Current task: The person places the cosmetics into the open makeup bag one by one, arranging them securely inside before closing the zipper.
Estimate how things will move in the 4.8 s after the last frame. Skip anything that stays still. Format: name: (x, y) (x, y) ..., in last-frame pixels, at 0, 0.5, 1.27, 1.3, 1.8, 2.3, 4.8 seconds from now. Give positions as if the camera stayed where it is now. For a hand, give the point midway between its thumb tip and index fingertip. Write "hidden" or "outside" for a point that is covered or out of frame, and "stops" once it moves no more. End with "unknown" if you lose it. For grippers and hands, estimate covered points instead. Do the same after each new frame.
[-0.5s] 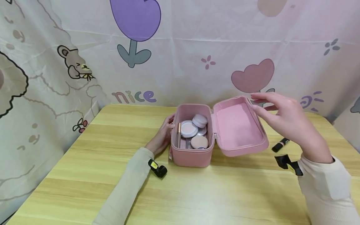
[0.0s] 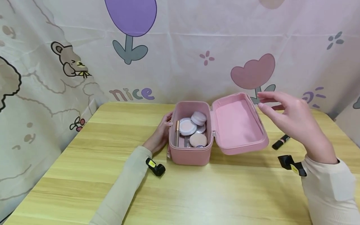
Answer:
right hand: (258, 101) (276, 96) (289, 120) (289, 121) (292, 123) (283, 136) (279, 132)

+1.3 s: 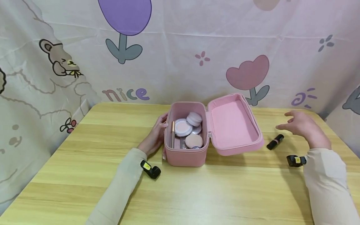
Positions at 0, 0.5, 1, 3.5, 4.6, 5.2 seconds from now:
black lipstick: (275, 142) (275, 142) (275, 142) (278, 137) (270, 122) (267, 116)
right hand: (282, 121) (285, 124) (277, 136) (273, 132) (268, 114) (266, 109)

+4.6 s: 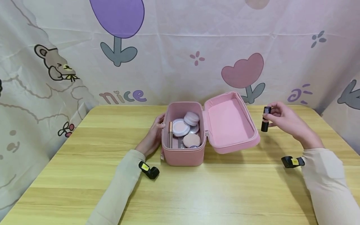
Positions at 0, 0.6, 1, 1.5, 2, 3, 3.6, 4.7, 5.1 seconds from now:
black lipstick: (265, 119) (262, 114) (261, 115) (261, 119) (261, 117) (252, 123) (247, 127) (229, 140) (225, 145)
right hand: (264, 112) (262, 106) (259, 108) (256, 112) (255, 112) (249, 117) (245, 123) (225, 136) (224, 141)

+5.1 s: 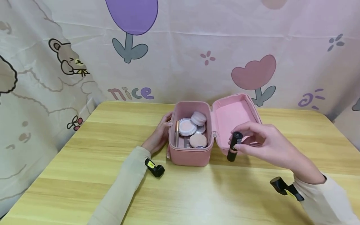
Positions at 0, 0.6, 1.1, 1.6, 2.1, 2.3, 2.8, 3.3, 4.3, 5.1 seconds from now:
black lipstick: (234, 147) (230, 147) (227, 145) (221, 141) (212, 132) (206, 130) (196, 131) (187, 138) (181, 143) (181, 143)
right hand: (233, 143) (228, 145) (227, 142) (221, 137) (214, 131) (207, 129) (194, 127) (183, 136) (179, 136) (187, 119)

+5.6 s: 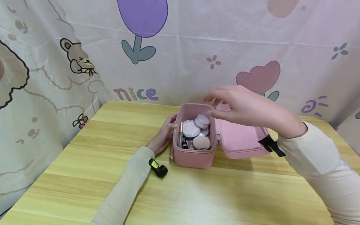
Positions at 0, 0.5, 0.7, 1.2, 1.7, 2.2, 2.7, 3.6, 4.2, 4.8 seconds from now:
right hand: (204, 108) (223, 109) (228, 109) (240, 105) (249, 112) (259, 108) (264, 121) (261, 128) (257, 117) (243, 119)

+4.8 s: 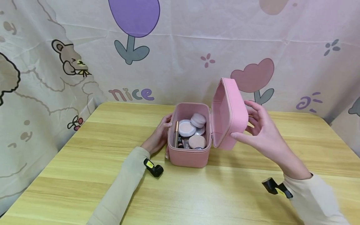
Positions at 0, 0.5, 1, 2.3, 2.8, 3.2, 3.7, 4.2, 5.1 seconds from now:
pink makeup bag: (191, 138) (192, 138) (191, 135) (191, 133) (191, 133) (191, 133) (194, 133) stops
left hand: (170, 119) (169, 120) (169, 120) (170, 120) (171, 131) (170, 135) (174, 137) (174, 138) (177, 140)
right hand: (236, 117) (217, 116) (189, 122) (214, 120) (211, 143) (216, 147) (223, 143) (222, 154) (219, 163)

